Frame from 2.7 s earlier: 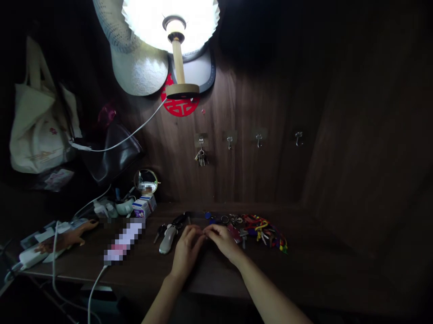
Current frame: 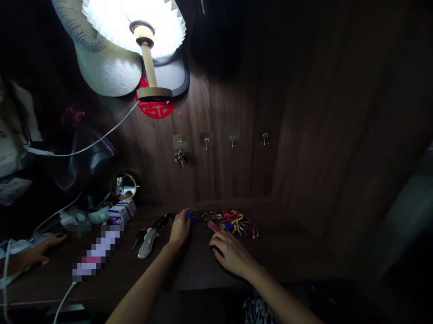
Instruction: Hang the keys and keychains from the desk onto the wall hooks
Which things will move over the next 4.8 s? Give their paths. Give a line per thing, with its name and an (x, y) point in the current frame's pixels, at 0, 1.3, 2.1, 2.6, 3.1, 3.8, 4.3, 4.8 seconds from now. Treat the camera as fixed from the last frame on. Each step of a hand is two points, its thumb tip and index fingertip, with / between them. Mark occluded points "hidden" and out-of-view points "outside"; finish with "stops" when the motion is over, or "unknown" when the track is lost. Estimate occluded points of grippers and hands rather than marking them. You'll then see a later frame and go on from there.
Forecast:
red tag keychain with large ring: (216, 229) (213, 236) (211, 240) (199, 245) (203, 234) (216, 174) (206, 168) (205, 168)
blue key fob on a ring: (191, 220) (184, 238) (181, 234) stops
left hand: (188, 219)/(191, 209) (188, 233)/(190, 236) (177, 226)/(179, 229) (177, 226)/(181, 231) (178, 224)/(182, 232) (184, 225)/(185, 234) (183, 224)/(185, 234) (180, 223)/(183, 231)
right hand: (215, 248)/(209, 250) (218, 237)/(212, 228) (206, 227)/(204, 235) (195, 234)/(193, 231) (202, 210)/(202, 214) (217, 155)/(219, 156) (205, 151)/(206, 149) (208, 158)/(209, 157)

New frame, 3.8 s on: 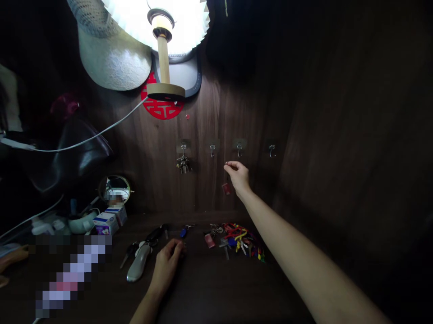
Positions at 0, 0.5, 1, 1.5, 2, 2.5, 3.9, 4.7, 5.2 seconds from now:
red tag keychain with large ring: (226, 185) (213, 177) (213, 177) (209, 180) stops
blue key fob on a ring: (180, 254) (180, 254) (180, 254) (180, 254) (177, 252) (193, 259) (197, 250) (193, 251) (206, 218)
left hand: (184, 242)/(184, 252) (183, 240)/(184, 251) (180, 238)/(182, 248) (170, 235)/(171, 237) (170, 240)/(171, 238) (178, 247)/(182, 241) (193, 254)/(197, 252) (191, 251)/(191, 255) (188, 246)/(189, 246)
right hand: (225, 164)/(227, 165) (210, 158)/(212, 156) (213, 166)/(214, 165) (209, 208)/(206, 208) (180, 260)/(177, 249) (194, 262)/(187, 259) (199, 248)/(197, 245) (198, 247)/(196, 252) (210, 212)/(209, 216)

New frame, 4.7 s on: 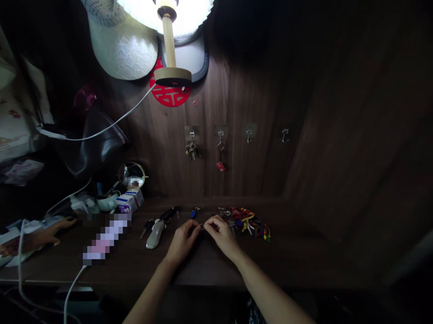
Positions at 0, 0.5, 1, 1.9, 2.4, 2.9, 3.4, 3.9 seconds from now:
blue key fob on a ring: (202, 228) (214, 200) (221, 153) stops
blue key fob with metal clasp: (194, 213) (194, 213) (194, 213) (194, 213) (194, 213) (193, 218) (198, 226) (207, 228)
left hand: (200, 227)/(201, 231) (197, 223)/(199, 224) (195, 218)/(197, 225) (193, 216)/(195, 223) (187, 214)/(192, 221) (185, 215)/(188, 220) (184, 219)/(188, 215) (193, 230)/(199, 224)
right hand: (206, 225)/(204, 228) (218, 195)/(217, 199) (225, 146)/(224, 148) (222, 164)/(223, 166) (215, 201)/(215, 205) (194, 224)/(189, 214) (202, 234)/(196, 234) (214, 230)/(211, 236)

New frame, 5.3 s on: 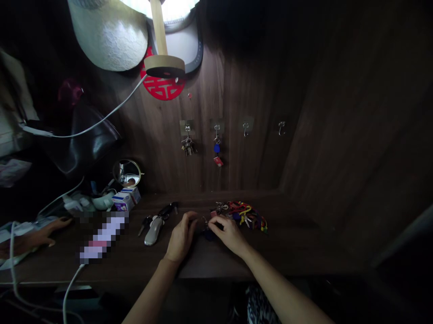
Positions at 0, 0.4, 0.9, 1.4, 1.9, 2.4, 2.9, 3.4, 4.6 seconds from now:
blue key fob with metal clasp: (209, 232) (212, 226) (220, 190) (216, 152) stops
pink-red tag keychain with key: (214, 214) (214, 214) (214, 214) (214, 214) (214, 214) (214, 214) (214, 214) (209, 224) (213, 235)
right hand: (209, 223)/(209, 229) (215, 216)/(214, 219) (222, 181)/(222, 184) (219, 142)/(218, 144) (218, 151)/(217, 153) (229, 191)/(228, 193) (229, 216)/(224, 216) (214, 231)/(208, 230) (220, 226)/(222, 233)

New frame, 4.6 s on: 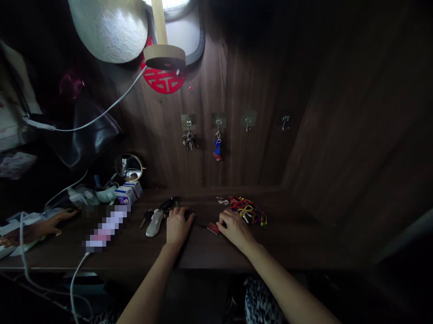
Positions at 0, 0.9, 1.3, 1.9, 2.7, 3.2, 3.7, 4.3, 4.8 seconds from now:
pink-red tag keychain with key: (212, 229) (211, 227) (209, 227) (198, 216) (221, 181) (220, 159) (215, 163) stops
right hand: (220, 221)/(221, 227) (219, 221)/(220, 226) (216, 216)/(217, 221) (197, 209)/(193, 212) (218, 164)/(220, 166) (220, 131)/(222, 135) (216, 142)/(218, 141) (226, 169)/(223, 169) (248, 191)/(246, 191)

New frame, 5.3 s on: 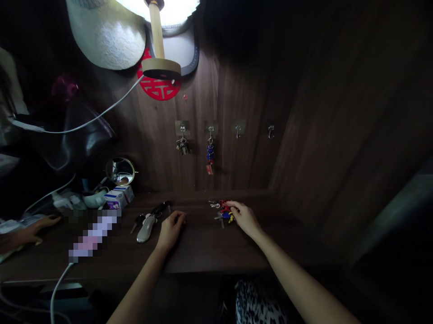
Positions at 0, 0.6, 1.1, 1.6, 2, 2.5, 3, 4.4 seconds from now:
bunch of keys with colorful cords: (229, 212) (225, 218) (205, 225) (208, 220) (204, 219) (206, 219) (203, 217) (212, 217)
black strap keychain with silver clasp: hidden hidden hidden hidden hidden (224, 203) (214, 211) (241, 148)
left hand: (186, 215)/(186, 217) (187, 216)/(188, 218) (196, 226)/(197, 216) (179, 226)/(191, 215) (179, 223)/(188, 216) (189, 221)/(193, 217) (193, 222)/(196, 216) (183, 215)/(186, 215)
right hand: (232, 208)/(225, 204) (213, 223)/(205, 217) (215, 220)/(208, 213) (231, 216)/(224, 211) (215, 218)/(212, 214) (225, 202)/(227, 201) (203, 221)/(200, 201) (238, 141)/(241, 142)

